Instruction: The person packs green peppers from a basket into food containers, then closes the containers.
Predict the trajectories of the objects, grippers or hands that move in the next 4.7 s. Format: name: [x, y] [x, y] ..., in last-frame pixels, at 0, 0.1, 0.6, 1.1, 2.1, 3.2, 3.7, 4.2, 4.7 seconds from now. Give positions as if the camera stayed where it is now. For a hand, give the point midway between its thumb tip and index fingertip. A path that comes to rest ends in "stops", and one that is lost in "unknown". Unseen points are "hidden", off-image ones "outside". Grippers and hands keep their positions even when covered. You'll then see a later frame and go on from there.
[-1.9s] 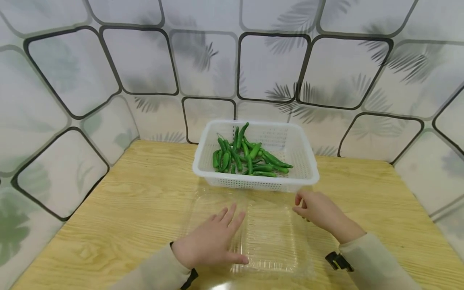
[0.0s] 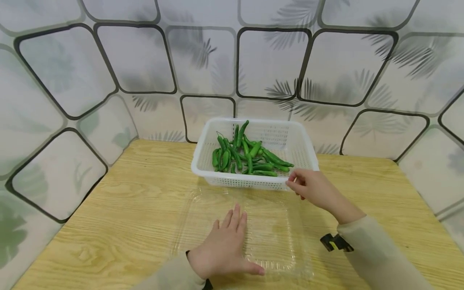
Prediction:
pair of green peppers: [262, 168] [262, 168] [262, 168] [262, 168] [261, 169] [270, 169] [274, 170] [275, 174] [275, 179]
right hand: [287, 186] [284, 178] [275, 172] [272, 176] [269, 176] [278, 168] [281, 170] [282, 176] [282, 180]

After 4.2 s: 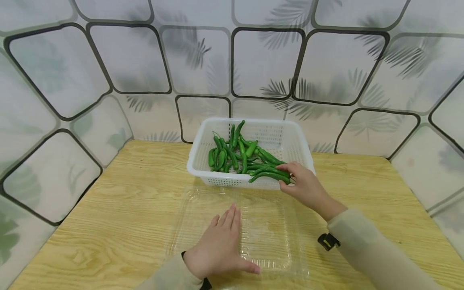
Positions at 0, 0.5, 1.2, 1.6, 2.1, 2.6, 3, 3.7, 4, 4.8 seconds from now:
pair of green peppers: [270, 173] [271, 178] [262, 198] [261, 201] stops
right hand: [277, 175] [277, 180] [269, 198] [267, 202] [268, 205] [268, 206] [266, 206] [266, 215] [265, 214] [274, 169]

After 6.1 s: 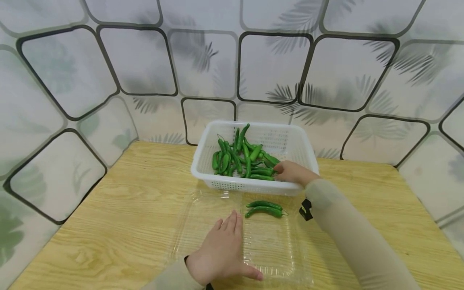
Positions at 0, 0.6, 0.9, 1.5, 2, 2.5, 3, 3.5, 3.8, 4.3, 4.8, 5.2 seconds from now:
pair of green peppers: [262, 173] [262, 173] [264, 172] [261, 174] [264, 174] [269, 176] [269, 175] [274, 161] [279, 157] [278, 168] [275, 175] [277, 178]
right hand: [274, 173] [276, 169] [275, 167] [274, 176] [273, 175] [277, 177] [277, 177] [279, 164] [282, 161] [283, 170] [284, 176] [285, 180]

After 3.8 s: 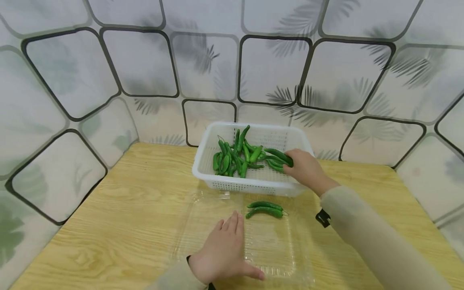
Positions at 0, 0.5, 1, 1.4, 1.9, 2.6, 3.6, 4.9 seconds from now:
pair of green peppers: [279, 157] [278, 168] [275, 175] [277, 178] [275, 180] [268, 200] [264, 214] [263, 216]
right hand: [283, 161] [284, 170] [284, 176] [286, 180] [286, 185] [277, 202] [271, 214] [270, 218]

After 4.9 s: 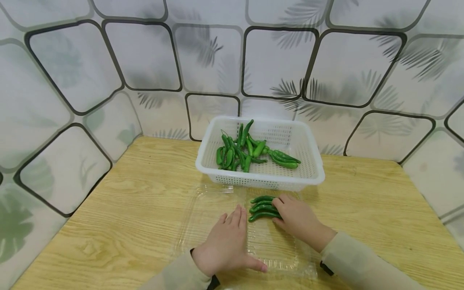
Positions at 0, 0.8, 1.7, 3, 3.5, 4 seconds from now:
right hand: [274, 213] [273, 216] [272, 214] [280, 167] [285, 163] [286, 167]

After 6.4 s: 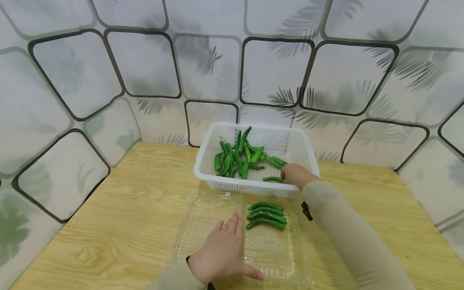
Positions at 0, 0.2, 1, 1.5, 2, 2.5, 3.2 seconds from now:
single green pepper: [274, 179] [273, 174] [276, 161] [277, 168] [275, 185] [267, 210] [264, 227]
right hand: [282, 181] [280, 177] [283, 167] [285, 174] [284, 191] [275, 216] [272, 230]

